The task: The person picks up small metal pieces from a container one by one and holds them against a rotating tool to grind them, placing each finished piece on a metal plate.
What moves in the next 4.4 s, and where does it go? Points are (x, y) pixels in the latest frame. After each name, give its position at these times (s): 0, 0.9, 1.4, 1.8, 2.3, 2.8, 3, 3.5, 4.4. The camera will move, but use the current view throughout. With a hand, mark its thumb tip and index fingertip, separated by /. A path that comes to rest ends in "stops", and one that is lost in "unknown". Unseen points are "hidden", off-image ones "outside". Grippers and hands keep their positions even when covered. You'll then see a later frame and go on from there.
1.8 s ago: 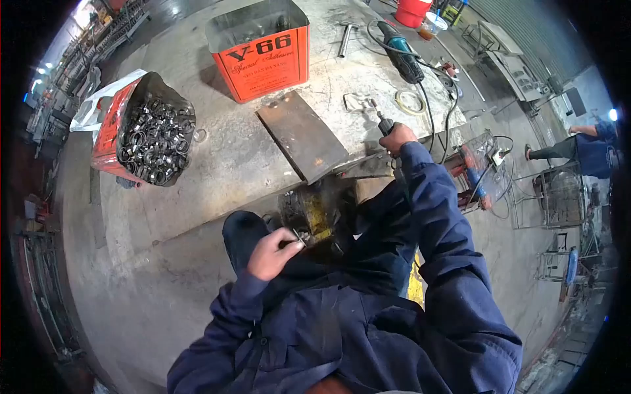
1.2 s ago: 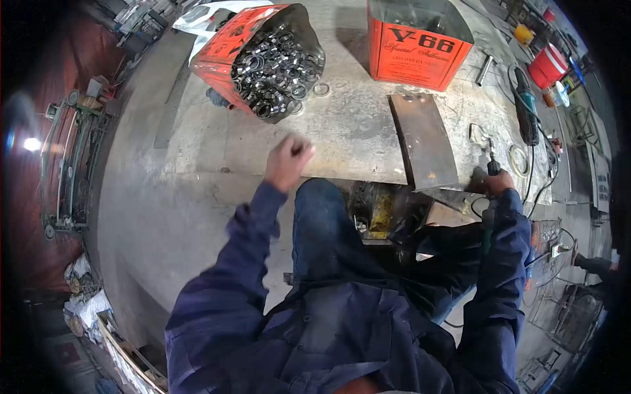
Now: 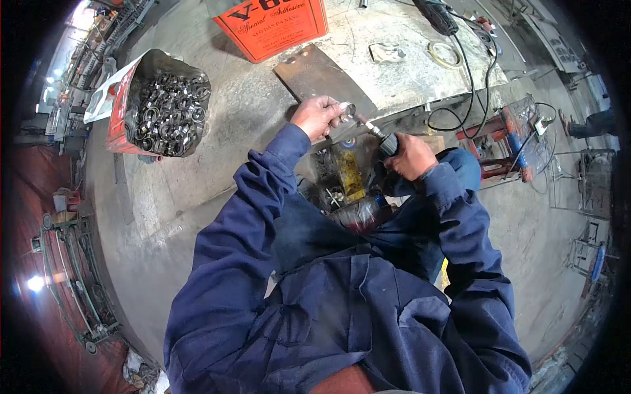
electric drill with grinding bit: (389, 144) (372, 146) (371, 148) (371, 146) (377, 143) (384, 146) (382, 147) (396, 137) (393, 142)
left hand: (344, 105)/(341, 114) (343, 120)/(344, 125) (340, 123)/(341, 127) (342, 122)/(340, 127) (337, 119)/(335, 121) (192, 54)/(182, 62) (200, 95)/(195, 93) (334, 107)/(332, 112) (347, 107)/(342, 115)
right hand: (389, 160)/(394, 147) (376, 161)/(380, 148) (377, 163)/(376, 144) (378, 161)/(377, 143) (379, 158)/(380, 141) (383, 162)/(384, 144) (381, 164)/(377, 142) (394, 153)/(398, 136) (391, 159)/(396, 144)

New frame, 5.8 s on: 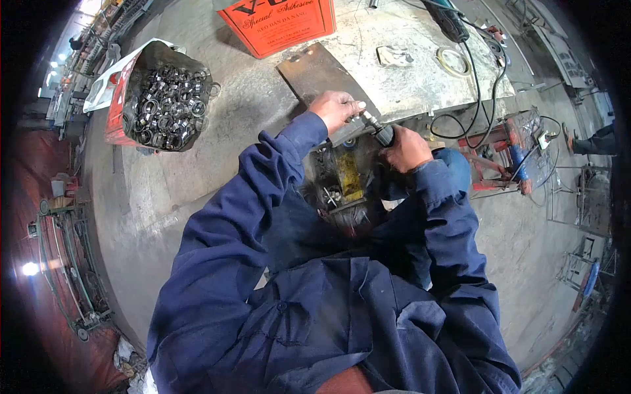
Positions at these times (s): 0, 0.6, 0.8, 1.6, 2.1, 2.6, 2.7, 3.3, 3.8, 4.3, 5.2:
electric drill with grinding bit: (385, 136) (385, 137) (385, 135) (381, 138) (377, 144) (377, 148) (387, 149) (404, 147) (403, 147) (404, 145) (408, 150)
small metal ring: (214, 90) (214, 90) (214, 90) (214, 90) (214, 90) (214, 90) (214, 90) (212, 86) (210, 83) (346, 109) (354, 111)
left hand: (364, 106)/(352, 113) (366, 103)/(356, 111) (367, 103)/(357, 113) (364, 105)/(353, 112) (358, 110)/(346, 117) (353, 110)/(340, 117) (354, 105)/(342, 113) (331, 4)/(318, 10) (215, 86)/(212, 88) (342, 111)/(340, 117) (356, 108)/(346, 117)
right hand: (384, 150)/(390, 138) (384, 154)/(392, 141) (382, 153)/(389, 139) (382, 154)/(389, 143) (377, 159)/(383, 146) (377, 164)/(381, 151) (384, 167)/(389, 152) (399, 162)/(404, 144) (400, 164)/(404, 147) (401, 162)/(406, 143) (403, 167)/(408, 150)

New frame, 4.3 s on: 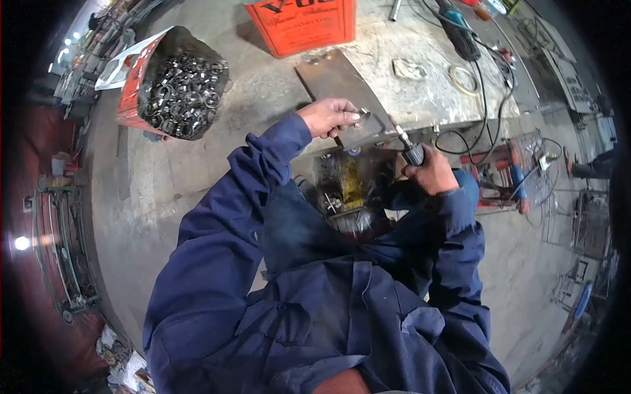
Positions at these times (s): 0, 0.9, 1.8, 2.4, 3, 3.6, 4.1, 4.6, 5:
electric drill with grinding bit: (413, 155) (416, 159) (384, 157) (389, 153) (386, 157) (391, 153) stops
small metal ring: (363, 114) (370, 117) (367, 125) stops
left hand: (357, 116)/(355, 122) (371, 114)/(360, 122) (363, 129)/(360, 132) stops
right hand: (409, 171)/(415, 153) (411, 175)/(416, 159) (388, 172)/(391, 154) (392, 169)/(395, 155) (391, 172)/(396, 160) (392, 169)/(398, 157) stops

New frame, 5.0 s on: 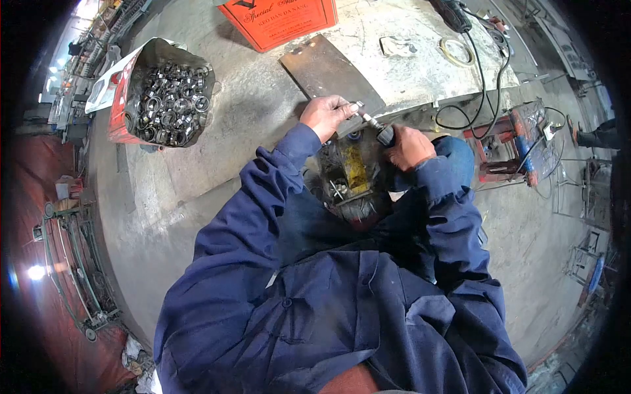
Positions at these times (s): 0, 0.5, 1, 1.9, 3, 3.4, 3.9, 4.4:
electric drill with grinding bit: (386, 135) (380, 140) (392, 138) (421, 72) (424, 131) (409, 140) (407, 143) (390, 132)
small metal ring: hidden hidden hidden hidden (345, 108) (350, 103) (354, 112) (360, 108)
left hand: (356, 108)/(352, 114) (351, 115)/(350, 117) (352, 110)/(349, 114) (295, 57)/(292, 58) (342, 112)/(341, 114) (353, 102)/(348, 113) (352, 111)/(349, 118) (361, 105)/(355, 110)
right hand: (389, 150)/(393, 138) (384, 156)/(386, 140) (391, 158)/(394, 142) (417, 87)/(425, 89) (417, 146)/(425, 131) (406, 157)/(414, 143) (408, 158)/(413, 144) (393, 148)/(401, 136)

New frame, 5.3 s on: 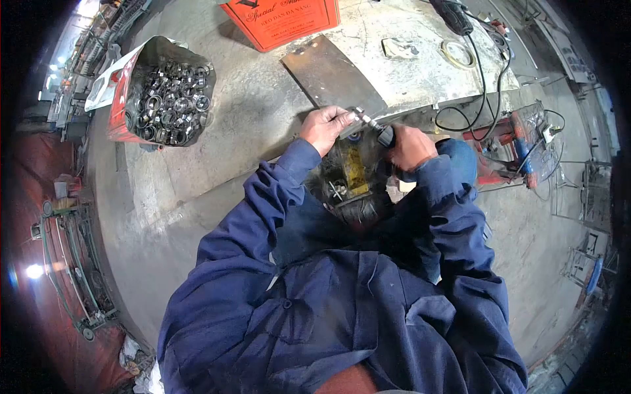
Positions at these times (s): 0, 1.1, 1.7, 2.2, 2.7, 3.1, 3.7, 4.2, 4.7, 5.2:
electric drill with grinding bit: (385, 135) (384, 141) (383, 138) (384, 137) (382, 136) (384, 133) (386, 131) (409, 141) stops
small metal ring: (357, 113) (354, 111) (355, 110) (352, 112) (353, 111) (354, 109) (352, 110) (326, 56) hidden hidden
left hand: (353, 117)/(352, 121) (354, 113)/(353, 117) (355, 112)/(352, 117) (350, 117)/(347, 121) (351, 117)/(347, 121) (352, 113)/(350, 118) (352, 113)/(349, 118) (325, 48)/(324, 53) (196, 77)/(191, 81) (211, 94)/(213, 93)
right hand: (389, 150)/(395, 136) (387, 156)/(389, 141) (387, 153)/(391, 141) (387, 152)/(393, 141) (387, 153)/(391, 142) (388, 149)/(392, 137) (387, 146)/(393, 134) (405, 158)/(410, 142) (403, 161)/(405, 143) (403, 161)/(404, 140)

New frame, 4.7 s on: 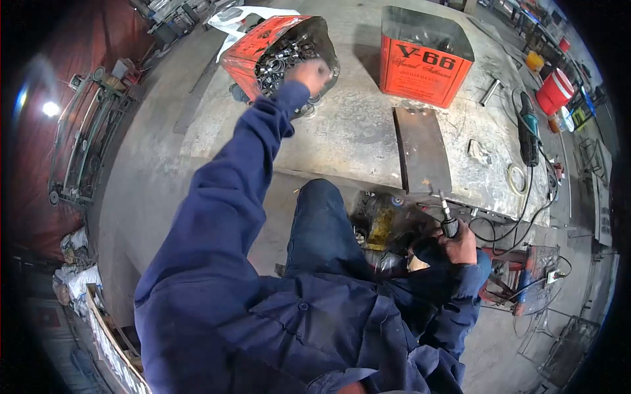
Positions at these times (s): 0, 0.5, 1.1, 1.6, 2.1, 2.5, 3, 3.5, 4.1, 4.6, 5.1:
electric drill with grinding bit: (451, 228) (450, 226) (454, 224) (446, 227) (441, 213) (436, 214) (440, 211) (436, 212) (446, 222) (452, 227) (453, 231)
small metal ring: hidden hidden (427, 175) (430, 181) (432, 185) (429, 184) (432, 182) (432, 182) (429, 180) (456, 62) hidden
left hand: (332, 75)/(324, 74) (330, 96)/(330, 96) (422, 171)/(419, 176) (429, 183)/(423, 184) (428, 186)/(425, 187) (423, 188)/(421, 188) (426, 187)/(424, 188) (427, 186)/(425, 188) (426, 182)/(424, 182) (450, 64)/(445, 69) (364, 137)/(358, 136)
right hand: (441, 239)/(449, 226) (442, 238)/(450, 223) (446, 237)/(456, 222) (440, 240)/(449, 229) (438, 227)/(446, 216) (433, 226)/(442, 219) (436, 223)/(445, 216) (435, 226)/(442, 218) (442, 233)/(449, 225) (442, 240)/(456, 232) (444, 239)/(457, 230)

